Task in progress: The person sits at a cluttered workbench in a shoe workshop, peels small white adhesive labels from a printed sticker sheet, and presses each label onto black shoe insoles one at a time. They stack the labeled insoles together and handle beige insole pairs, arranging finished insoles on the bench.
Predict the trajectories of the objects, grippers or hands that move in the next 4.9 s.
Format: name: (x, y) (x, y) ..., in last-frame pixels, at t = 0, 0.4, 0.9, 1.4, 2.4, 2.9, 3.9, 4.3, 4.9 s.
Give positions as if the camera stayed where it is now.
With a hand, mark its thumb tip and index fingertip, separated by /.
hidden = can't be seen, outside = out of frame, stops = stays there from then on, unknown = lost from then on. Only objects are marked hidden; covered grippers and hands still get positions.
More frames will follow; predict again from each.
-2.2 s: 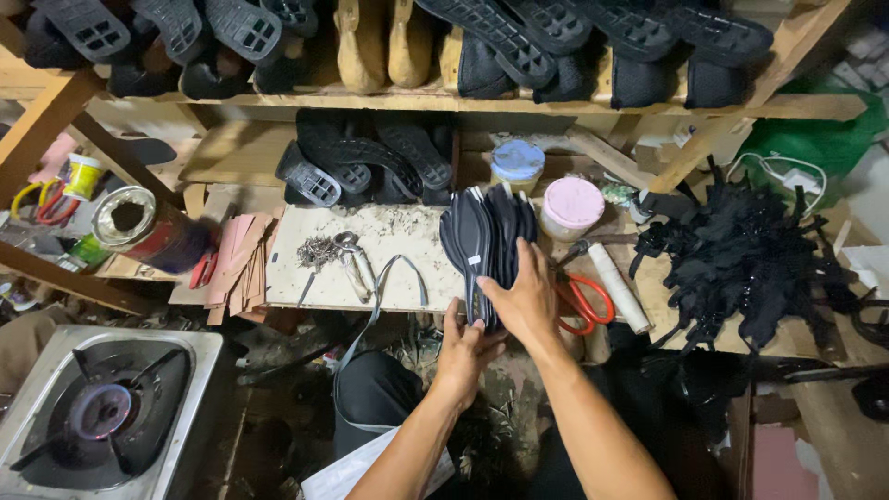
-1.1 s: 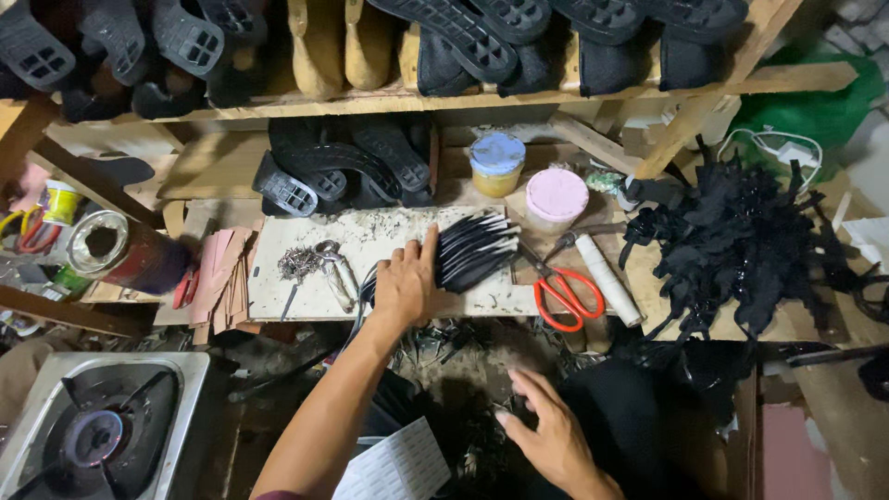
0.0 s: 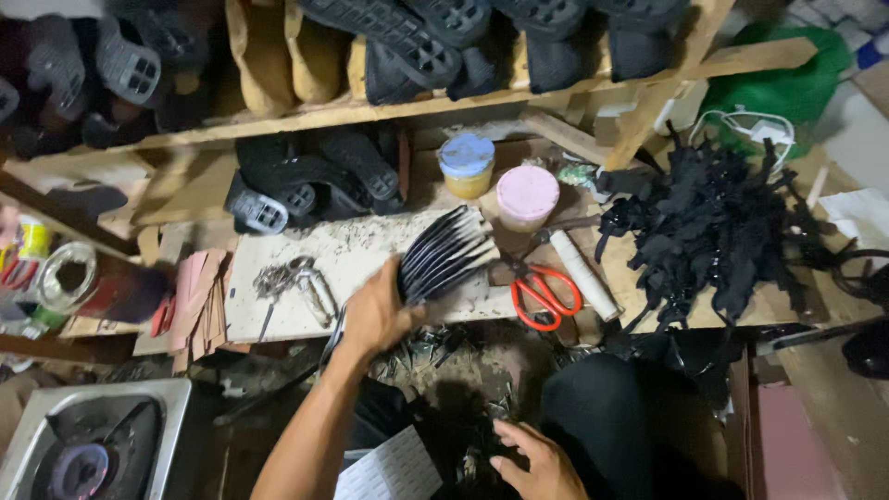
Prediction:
stack of black insoles with white labels: (431, 267) (505, 378) (681, 424) outside outside outside outside outside outside
left hand: (438, 309)/(400, 256) (506, 410)/(503, 389) (566, 420)/(591, 397) (544, 409)/(546, 402) (774, 403)/(780, 401) (771, 418)/(775, 409) (766, 418)/(761, 395) (766, 421)/(766, 401) (764, 401)/(769, 392)
right hand: (495, 455)/(496, 414) (511, 421)/(552, 372) (655, 446)/(710, 417) outside (862, 428)/outside (870, 420)/outside (884, 422)/outside (876, 422)/outside (882, 424)/outside

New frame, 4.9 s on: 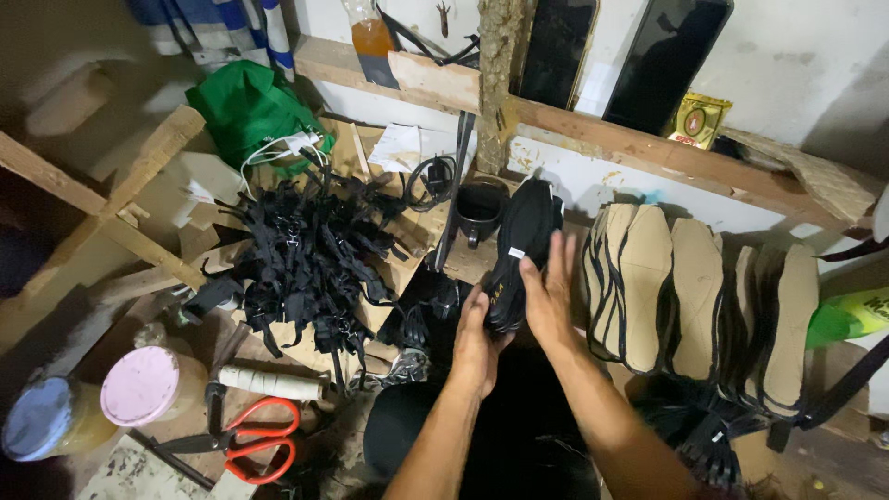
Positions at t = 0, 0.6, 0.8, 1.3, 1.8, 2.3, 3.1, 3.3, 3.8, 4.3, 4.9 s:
stack of black insoles with white labels: (522, 253) (522, 249) (522, 250) (556, 257) (535, 240) stops
stack of beige-backed black insoles: (631, 285) (631, 285) (631, 285) (631, 285) (631, 285) (631, 285) (631, 285) (628, 282) (621, 283) (602, 367) (387, 494)
left hand: (481, 298)/(485, 280) (477, 302)/(469, 287) (475, 298)/(472, 284) (521, 296)/(521, 284) (508, 284)/(491, 276) (511, 291)/(495, 277) (565, 345)/(548, 318) (612, 325)/(562, 296) (592, 324)/(571, 302) (585, 437)/(552, 396) (421, 499)/(411, 447)
right hand: (521, 254)/(559, 220) (522, 287)/(549, 255) (530, 284)/(556, 258) (540, 269)/(588, 244) (531, 238)/(577, 217) (540, 246)/(573, 223) (584, 418)/(580, 393) (585, 414)/(579, 393) (620, 391)/(618, 365) (602, 376)/(609, 338) outside/(461, 411)

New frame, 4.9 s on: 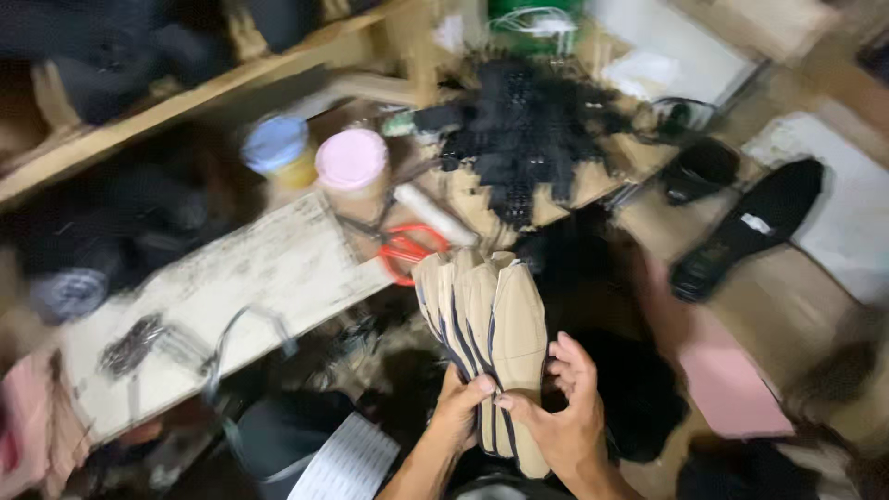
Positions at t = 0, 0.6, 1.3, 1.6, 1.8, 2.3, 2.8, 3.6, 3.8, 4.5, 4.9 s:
stack of beige-backed black insoles: (490, 347) (278, 412) (262, 410) (255, 411) (239, 408) (267, 411) (243, 403) (254, 401) (247, 396) (228, 395) (251, 402)
small pile of beige-backed insoles: hidden hidden (224, 293) (224, 293) (224, 293) (224, 293) (224, 293) (224, 293) (224, 293) (224, 293) (315, 254)
left hand: (488, 378)/(489, 341) (336, 413)/(337, 380) (318, 414)/(321, 378) (316, 413)/(313, 376) (313, 410)/(308, 376) (325, 402)/(320, 373) (300, 402)/(312, 366) (294, 399)/(310, 356) (288, 405)/(318, 359) (275, 409)/(304, 356) (268, 409)/(296, 350)
right hand: (503, 396)/(564, 335) (368, 388)/(348, 342) (343, 390)/(324, 340) (310, 333)/(301, 291) (327, 420)/(316, 367) (361, 338)/(346, 306) (350, 420)/(331, 374) (360, 350)/(343, 318) (348, 417)/(331, 376) (345, 389)/(312, 353) (382, 272)/(376, 232)

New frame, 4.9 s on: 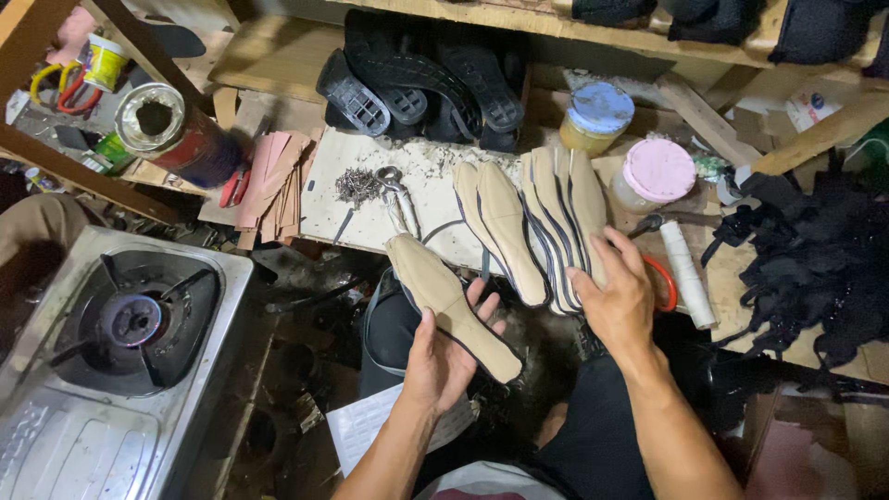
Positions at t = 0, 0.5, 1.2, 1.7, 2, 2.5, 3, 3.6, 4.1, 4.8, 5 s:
stack of beige-backed black insoles: (449, 306) (460, 281) (497, 218) (467, 279) (446, 295) (452, 304) (463, 307) (493, 264) (511, 234) (518, 194) (525, 223)
left hand: (423, 309)/(461, 277) (432, 301)/(483, 280) (451, 312)/(474, 289) (456, 287)/(492, 272) (445, 295)/(475, 284) (441, 300)/(482, 299) (454, 301)/(486, 300) (514, 306)/(501, 258) (509, 277)/(500, 186) (510, 256)/(493, 160) (515, 266)/(502, 181)
right hand: (572, 271)/(596, 236) (487, 362)/(488, 317) (510, 289)/(507, 229) (492, 361)/(502, 283) (513, 324)/(534, 276) (542, 279)/(573, 210) (576, 282)/(599, 221) (505, 343)/(542, 288) (495, 372)/(506, 331) (501, 386)/(508, 348) (498, 388)/(505, 351)

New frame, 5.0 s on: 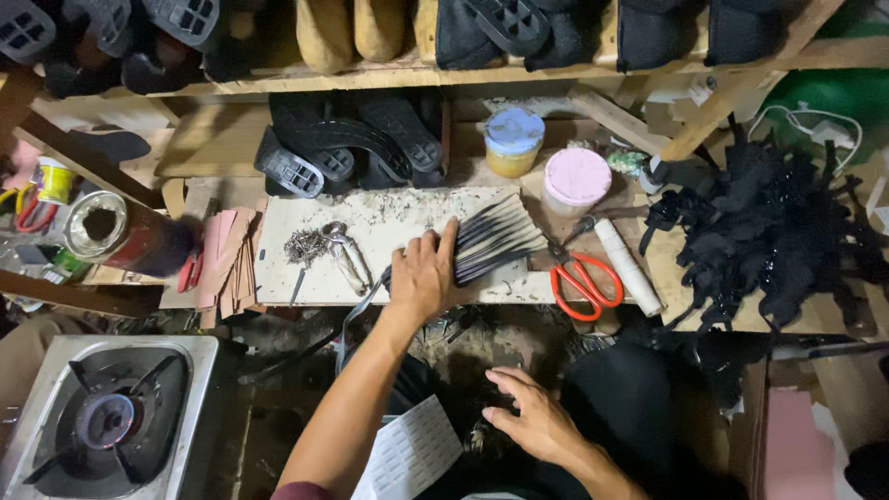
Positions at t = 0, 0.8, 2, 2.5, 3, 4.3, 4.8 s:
stack of beige-backed black insoles: (475, 247) (476, 243) (481, 241) (468, 230) stops
white printed sticker sheet: (410, 451) (410, 451) (410, 451) (410, 451) (410, 451) (421, 457) (430, 471)
left hand: (477, 290)/(446, 213) (489, 245)/(477, 253) (476, 251)/(476, 235) (455, 241)/(441, 234) (410, 309)/(415, 286) (429, 401)/(440, 403) (460, 399)/(472, 398)
right hand: (488, 414)/(489, 374) (510, 281)/(518, 244) (490, 267)/(504, 230) (474, 257)/(492, 223) (522, 290)/(541, 253) (487, 420)/(485, 383) (477, 419)/(480, 399)

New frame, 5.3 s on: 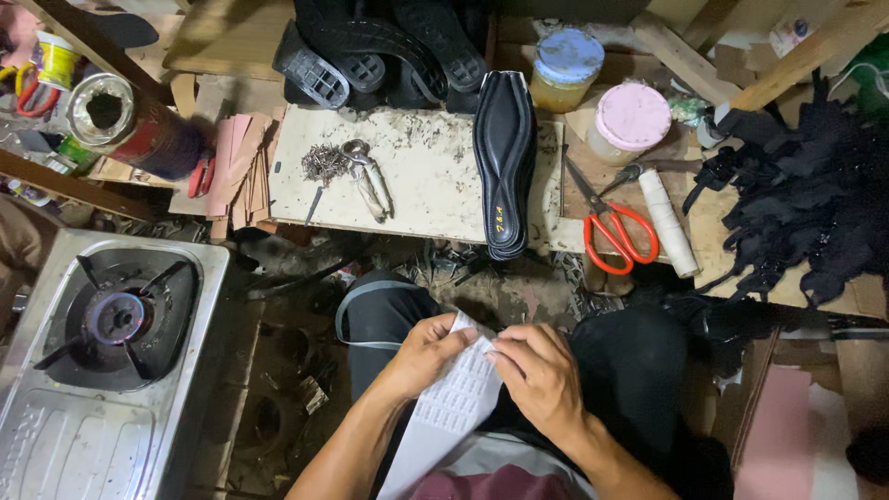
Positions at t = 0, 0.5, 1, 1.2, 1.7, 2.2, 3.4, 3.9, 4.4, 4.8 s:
white printed sticker sheet: (449, 400) (448, 397) (451, 390) (452, 382) (457, 391) (467, 389) (394, 395) (398, 377) stops
small white label: hidden hidden hidden hidden hidden hidden (532, 334) (557, 269) (518, 166) (518, 163)
small white label: hidden hidden hidden hidden hidden hidden (528, 307) (563, 233) (549, 125) hidden
small white label: hidden hidden hidden hidden hidden hidden (549, 292) (586, 222) (556, 108) (548, 100)
small white label: hidden hidden hidden hidden hidden hidden (545, 279) (593, 206) hidden hidden
left hand: (472, 333)/(482, 340) (473, 333)/(483, 336) (474, 327)/(482, 333) (469, 324)/(480, 330) (477, 331)/(491, 334) (482, 328)/(494, 332) (401, 382)/(385, 373) (442, 288)/(437, 265) (521, 198)/(492, 163) (521, 200)/(500, 173)
right hand: (494, 355)/(498, 346) (494, 361)/(502, 345) (501, 364)/(497, 355) (504, 371)/(507, 345) (498, 371)/(499, 334) (504, 368)/(496, 340) (548, 333)/(555, 298) (573, 270)/(593, 228) (521, 147)/(563, 88) (521, 148)/(553, 89)

